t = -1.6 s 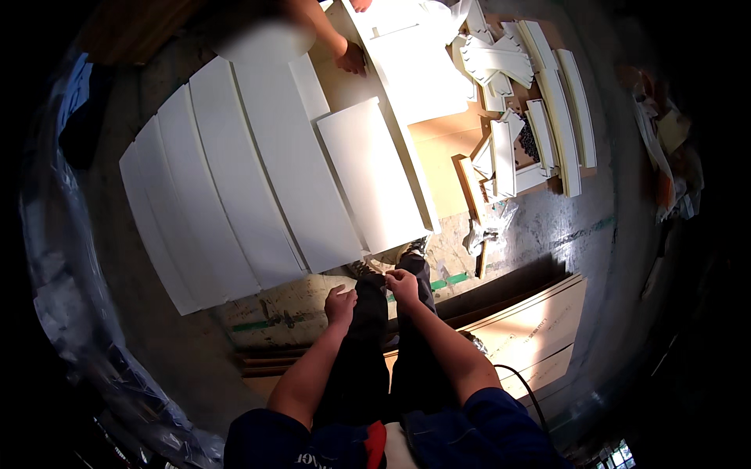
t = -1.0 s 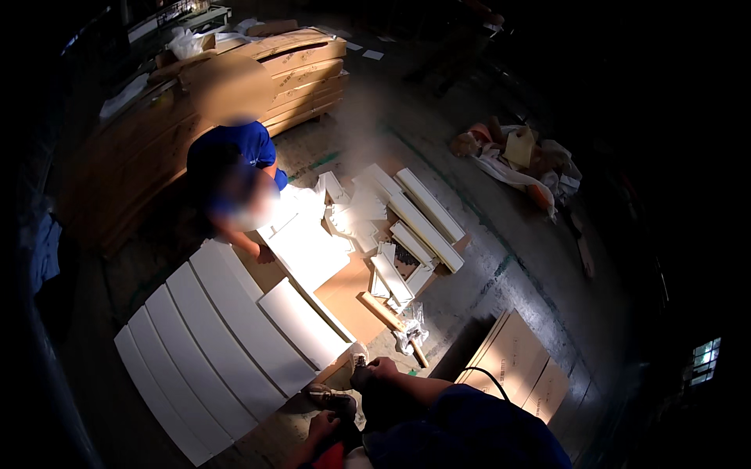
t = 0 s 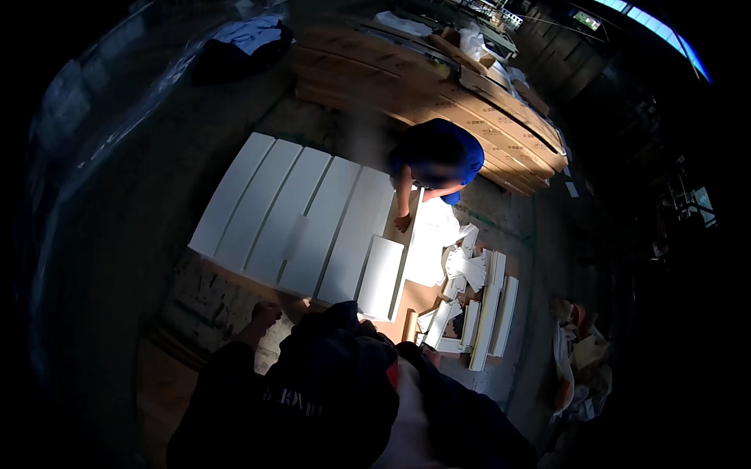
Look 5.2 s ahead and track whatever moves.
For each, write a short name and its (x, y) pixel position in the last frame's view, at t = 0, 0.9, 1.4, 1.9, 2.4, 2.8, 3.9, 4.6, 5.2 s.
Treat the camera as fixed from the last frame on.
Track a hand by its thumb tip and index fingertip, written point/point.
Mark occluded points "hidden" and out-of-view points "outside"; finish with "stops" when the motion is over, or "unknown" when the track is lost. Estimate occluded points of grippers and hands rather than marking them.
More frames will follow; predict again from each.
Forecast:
small white rectangular panel: (379, 278) (379, 278) (379, 278) (379, 278) (375, 277) (385, 298) (353, 300) (338, 295) (332, 287)
left hand: (292, 301)/(292, 307) (274, 314)/(274, 313) (299, 326)/(296, 327) (369, 317)/(367, 318) (361, 326)/(359, 327) (371, 300)/(368, 300) (343, 289)/(344, 301) (342, 293)/(347, 301) (341, 287)/(342, 295)
right hand: (431, 345)/(430, 345) (426, 354)/(426, 352) (415, 333)/(413, 332) (392, 284)/(399, 280) (384, 287)/(383, 295) (398, 306)/(393, 317) (396, 293)/(404, 291) (394, 305)/(398, 300) (388, 316)/(396, 313)

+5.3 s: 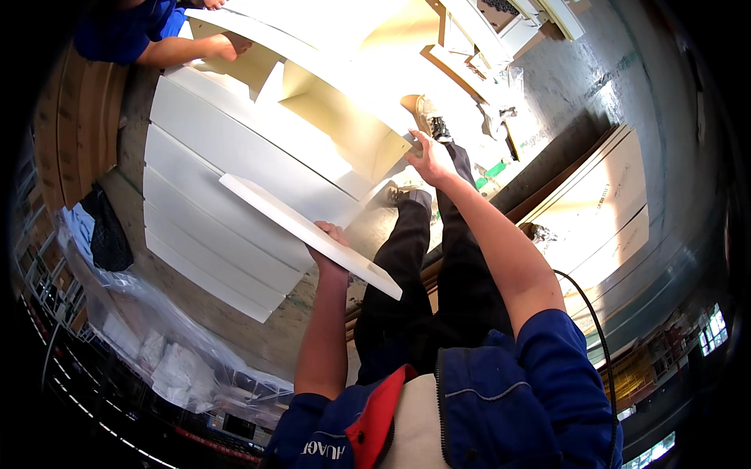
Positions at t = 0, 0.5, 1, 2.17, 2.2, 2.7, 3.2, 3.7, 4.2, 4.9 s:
small white rectangular panel: (311, 233) (338, 176) (341, 143) (343, 139) (342, 139) (338, 143) (336, 141) (332, 135) (336, 124) (324, 127)
left hand: (308, 224)/(325, 230) (306, 189)/(324, 187) (344, 186)/(349, 189) (373, 207)/(372, 200) (373, 208)/(372, 201) (377, 214)/(374, 206) (378, 215)/(379, 207) (375, 201)/(381, 196) (384, 186)/(393, 189) (341, 174)/(318, 171)
right hand: (407, 155)/(411, 132) (359, 172)/(368, 171) (356, 141)/(379, 151) (358, 131)/(384, 145) (358, 132)/(384, 146) (347, 136)/(372, 147) (348, 132)/(374, 141) (348, 116)/(374, 122) (350, 109)/(371, 118) (356, 112)/(369, 111)

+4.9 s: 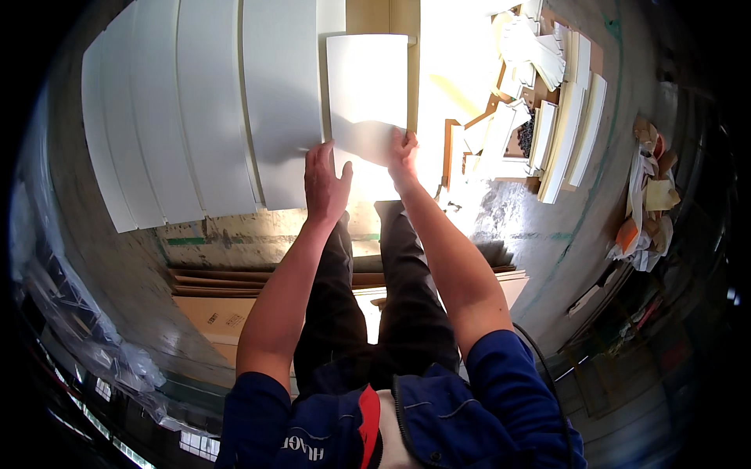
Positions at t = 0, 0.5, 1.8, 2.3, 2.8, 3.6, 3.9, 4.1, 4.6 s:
left hand: (347, 165)/(331, 145) (356, 160)/(339, 130) (383, 133)/(401, 129) (369, 141)/(399, 128) (370, 138)/(395, 126) (374, 77)/(362, 36) (371, 75)/(358, 33) stops
right hand: (395, 128)/(396, 133) (389, 139)/(398, 135) (356, 190)/(355, 200) (356, 190)/(354, 201) (356, 192)/(353, 201) (368, 195)/(370, 203) (370, 195)/(370, 206) (368, 195)/(367, 209) (367, 193)/(362, 208)

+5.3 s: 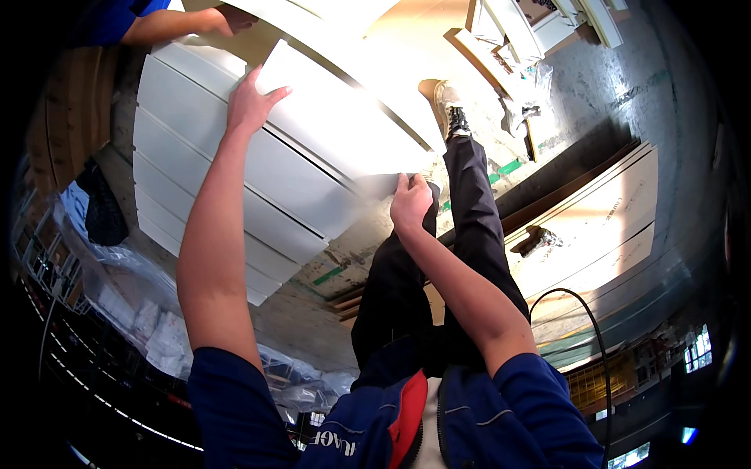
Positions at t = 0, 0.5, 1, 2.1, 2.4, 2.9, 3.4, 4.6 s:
left hand: (289, 89)/(261, 65) (289, 87)/(262, 62) (288, 89)/(262, 64) (301, 87)/(259, 64) (302, 84)/(262, 64) (299, 84)/(261, 64) (299, 85)/(261, 65) (273, 82)/(255, 62)

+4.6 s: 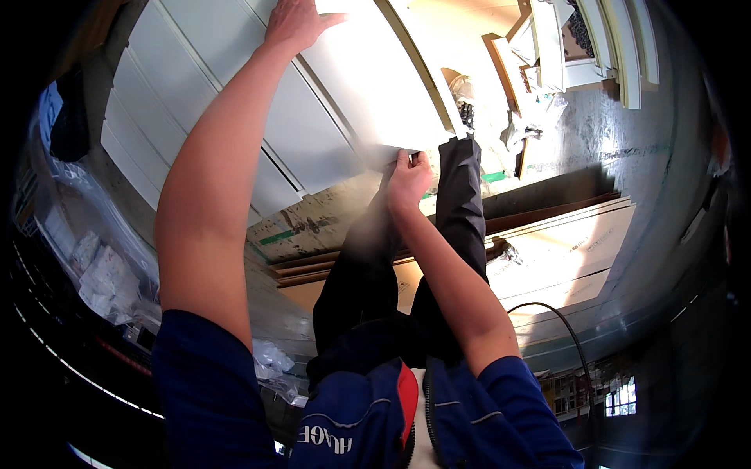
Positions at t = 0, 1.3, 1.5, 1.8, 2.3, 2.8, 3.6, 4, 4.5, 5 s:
left hand: (322, 5)/outside (322, 103)/(251, 111) (319, 103)/(249, 110) (320, 102)/(251, 111) (321, 101)/(252, 111) (299, 105)/(272, 70) (288, 94)/(303, 72) (293, 107)/(315, 84) (295, 113)/(315, 85) (295, 117)/(316, 85)
right hand: (405, 149)/(408, 151) (352, 173)/(348, 175) (351, 172)/(347, 173) (352, 171)/(349, 170) (352, 176)/(352, 177) (353, 173)/(355, 178) (355, 172)/(357, 174) (355, 170)/(359, 171) (350, 189)/(355, 182) (367, 198)/(368, 190)

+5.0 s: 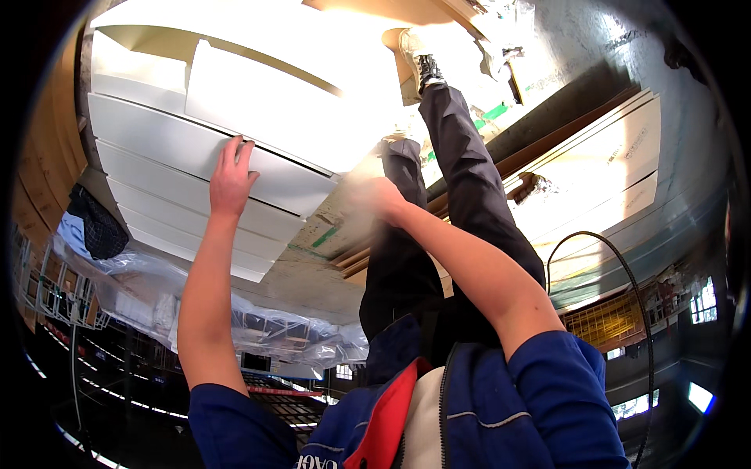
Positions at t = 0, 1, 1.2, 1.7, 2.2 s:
left hand: (254, 173)/(252, 142) (347, 317)/(344, 310) (346, 327)/(343, 318) (368, 344)/(365, 335) (356, 337)/(353, 327)
right hand: (352, 203)/(355, 192) (547, 229)/(549, 216) (537, 257)/(539, 244) (525, 261)/(524, 248) (486, 286)/(485, 277)

